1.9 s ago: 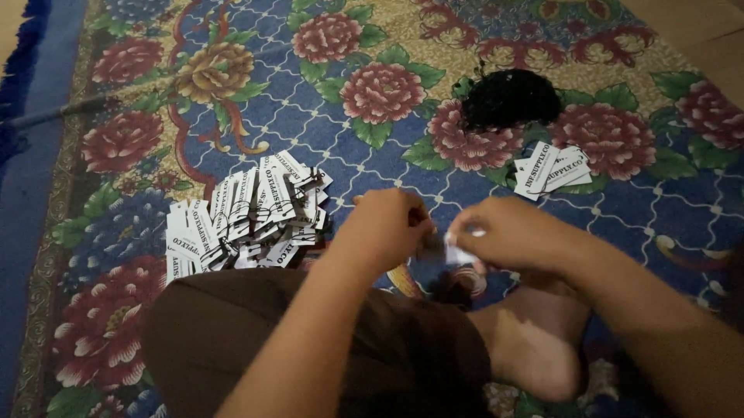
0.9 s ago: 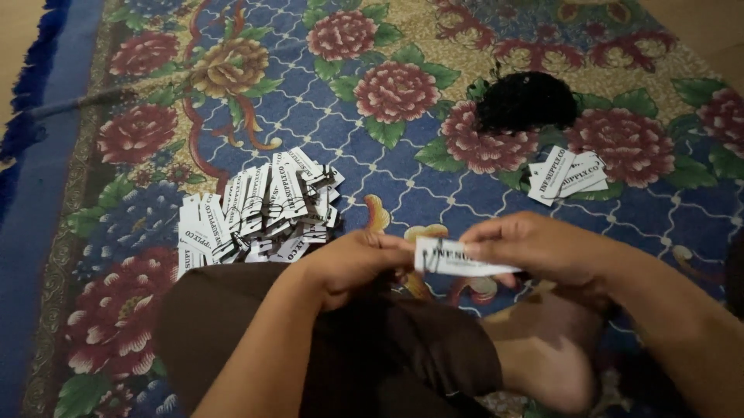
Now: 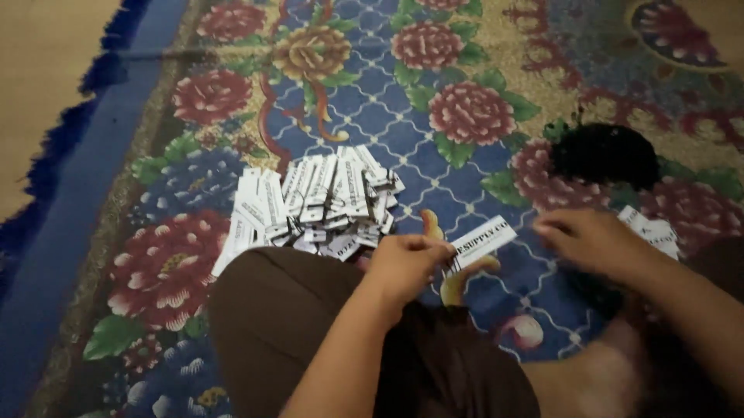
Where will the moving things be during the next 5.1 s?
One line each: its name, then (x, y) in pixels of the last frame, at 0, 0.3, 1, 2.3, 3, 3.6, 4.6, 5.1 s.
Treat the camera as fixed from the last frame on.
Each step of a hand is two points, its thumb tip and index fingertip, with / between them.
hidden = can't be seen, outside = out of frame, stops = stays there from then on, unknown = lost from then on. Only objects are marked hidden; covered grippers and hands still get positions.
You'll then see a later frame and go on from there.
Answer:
white printed tag with black string: (479, 243) (409, 191) (307, 185) hidden hidden hidden hidden hidden
white printed tag with black string: hidden hidden hidden (557, 271) (616, 237) (588, 252) (542, 313) (541, 310)
left hand: (446, 252)/(449, 259) (394, 218)/(395, 211) (309, 205)/(309, 207) (528, 266)/(530, 262) (490, 264)/(500, 268) (576, 240)/(551, 212) (500, 278)/(503, 270) (510, 278)/(501, 265)
right hand: (545, 233)/(541, 226) (627, 258)/(596, 222) (625, 254)/(620, 235) (563, 268)/(546, 257) (627, 228)/(607, 222) (591, 248)/(565, 230) (531, 248)/(528, 239) (516, 283)/(504, 284)

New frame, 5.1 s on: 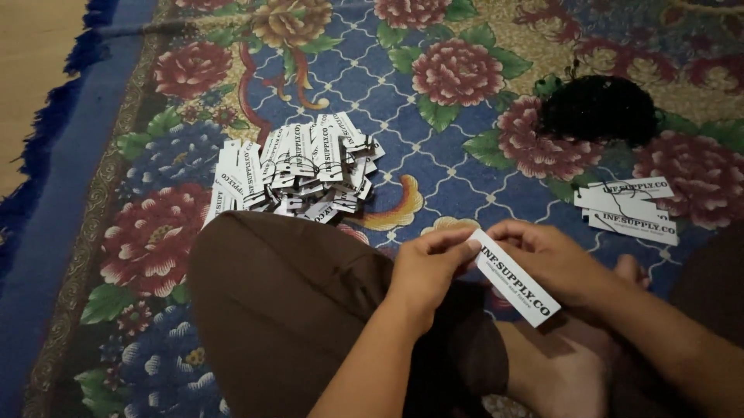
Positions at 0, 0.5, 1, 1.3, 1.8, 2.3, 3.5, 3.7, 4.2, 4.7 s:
white printed tag with black string: (513, 276) (509, 281) (564, 231) (541, 258) (559, 233) (519, 280) (443, 168) (333, 135) (282, 151) hidden
left hand: (482, 245)/(476, 233) (484, 246)/(481, 244) (402, 216)/(413, 224) (457, 236)/(470, 255) (528, 215)/(536, 229) (474, 198)/(483, 201) (403, 187)/(401, 190) (312, 153)/(314, 158) (287, 169)/(285, 183) (527, 203)/(504, 175)
right hand: (486, 250)/(476, 251) (511, 239)/(490, 239) (568, 216)/(560, 206) (534, 239)/(522, 243) (554, 220)/(538, 215) (500, 272)/(493, 268) (577, 208)/(581, 194) (587, 222)/(597, 193) (593, 186)/(598, 180) (546, 174)/(529, 169)

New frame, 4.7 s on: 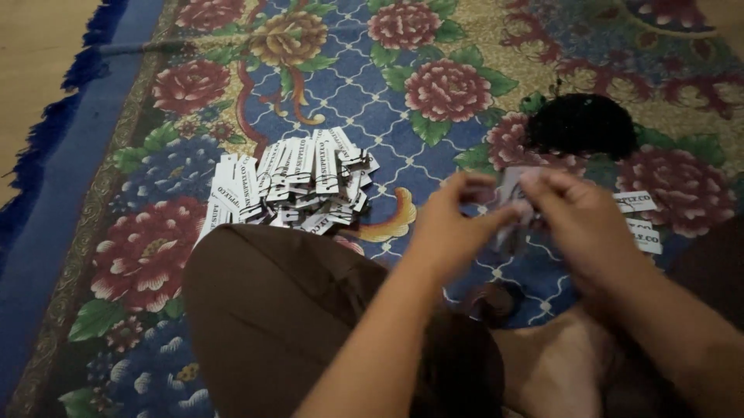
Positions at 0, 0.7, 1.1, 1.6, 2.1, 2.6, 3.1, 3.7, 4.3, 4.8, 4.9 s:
white printed tag with black string: (514, 209) (536, 306) (512, 270) (550, 243) (522, 308) (523, 303) (541, 253) (523, 290) (510, 289) (314, 154) (308, 159)
white printed tag with black string: hidden (640, 244) (640, 244) (640, 244) (640, 244) (640, 244) (640, 244) (640, 244) (640, 244) (640, 244) (601, 234)
left hand: (514, 215)/(493, 189) (478, 278)/(467, 286) (483, 255)/(489, 260) (499, 250)/(503, 248) (463, 283)/(464, 285) (482, 275)/(482, 275) (487, 250)/(488, 256) (465, 271)/(474, 275) (470, 269)/(480, 264) (296, 176)/(290, 170) (288, 184)/(283, 180)
right hand: (532, 188)/(516, 183) (499, 304)/(493, 303) (516, 265)/(516, 257) (539, 215)/(534, 211) (492, 297)/(499, 289) (512, 286)/(508, 262) (527, 231)/(512, 222) (504, 279)/(483, 267) (499, 274)/(488, 254) (599, 239)/(596, 218) (597, 247)/(594, 219)

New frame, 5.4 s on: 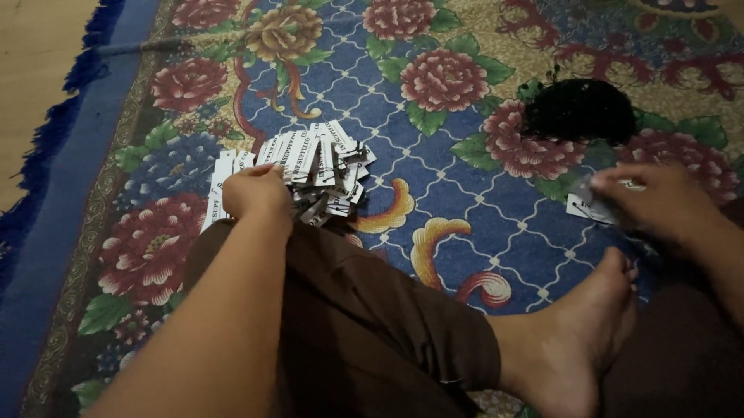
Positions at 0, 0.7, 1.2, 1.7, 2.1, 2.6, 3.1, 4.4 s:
white printed tag with black string: (604, 197) hidden (552, 253) (532, 263) (525, 234) (518, 298) (521, 230) (360, 160)
white printed tag with black string: (619, 213) (619, 213) (619, 213) (619, 213) (619, 213) (619, 213) (619, 213) (588, 209)
left hand: (276, 173)/(271, 171) (496, 205)/(498, 200) (472, 226)/(473, 242) (484, 233)/(480, 234) (480, 237)/(479, 234) (468, 249)/(463, 260) (484, 232)/(488, 227) (327, 176)/(328, 176)
right hand: (598, 187)/(607, 186) (553, 174)/(536, 172) (501, 226)/(486, 218) (501, 245)/(502, 215) (521, 204)/(521, 187) (491, 283)/(482, 258) (508, 213)/(524, 199) (589, 213)/(588, 198)

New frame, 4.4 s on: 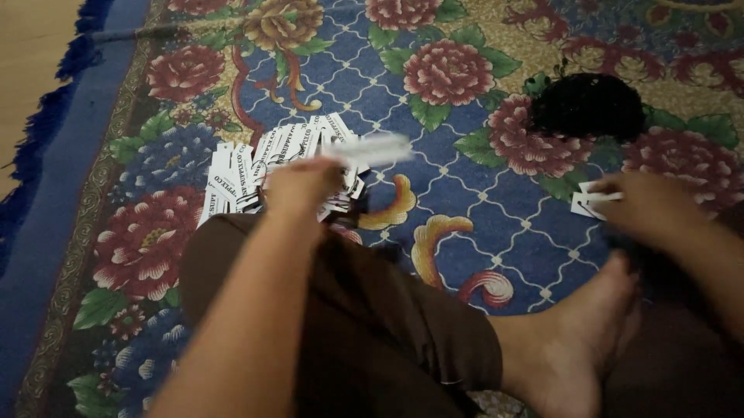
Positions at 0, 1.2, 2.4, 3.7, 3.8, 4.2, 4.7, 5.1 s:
white printed tag with black string: (367, 151) (297, 143) (297, 143) (297, 143) (297, 143) (297, 143) (297, 143) hidden
white printed tag with black string: (598, 206) (554, 160) (554, 192) (537, 238) (552, 222) (553, 209) (514, 267) (356, 138)
left hand: (332, 167)/(333, 167) (551, 177)/(529, 161) (503, 198)/(502, 203) (505, 209)/(505, 209) (513, 199)/(512, 192) (495, 203)/(497, 206) (480, 241)/(479, 249) (337, 165)/(332, 157)
right hand: (596, 210)/(595, 195) (573, 168)/(559, 156) (561, 183)/(540, 179) (532, 228)/(520, 229) (546, 205)/(535, 204) (549, 202)/(526, 199) (512, 259)/(505, 255) (592, 195)/(587, 176)

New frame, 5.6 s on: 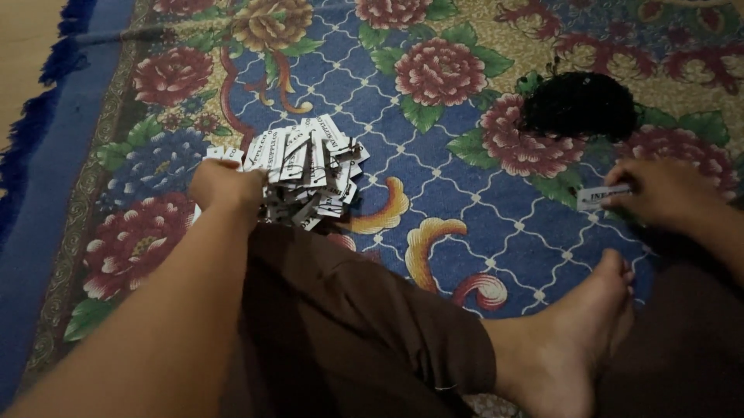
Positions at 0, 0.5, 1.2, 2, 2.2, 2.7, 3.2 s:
white printed tag with black string: (609, 195) (502, 199) (530, 252) (527, 242) (497, 284) (520, 234) (459, 325)
left hand: (258, 177)/(240, 173) (516, 233)/(485, 200) (450, 215)/(452, 228) (470, 206)/(473, 219) (482, 216)/(475, 219) (480, 195)/(481, 205) (466, 254)/(469, 247)
right hand: (611, 205)/(614, 191) (522, 179)/(513, 169) (532, 203)/(513, 218) (522, 199)/(510, 208) (499, 247)/(491, 258) (536, 180)/(519, 183) (486, 268)/(495, 285)

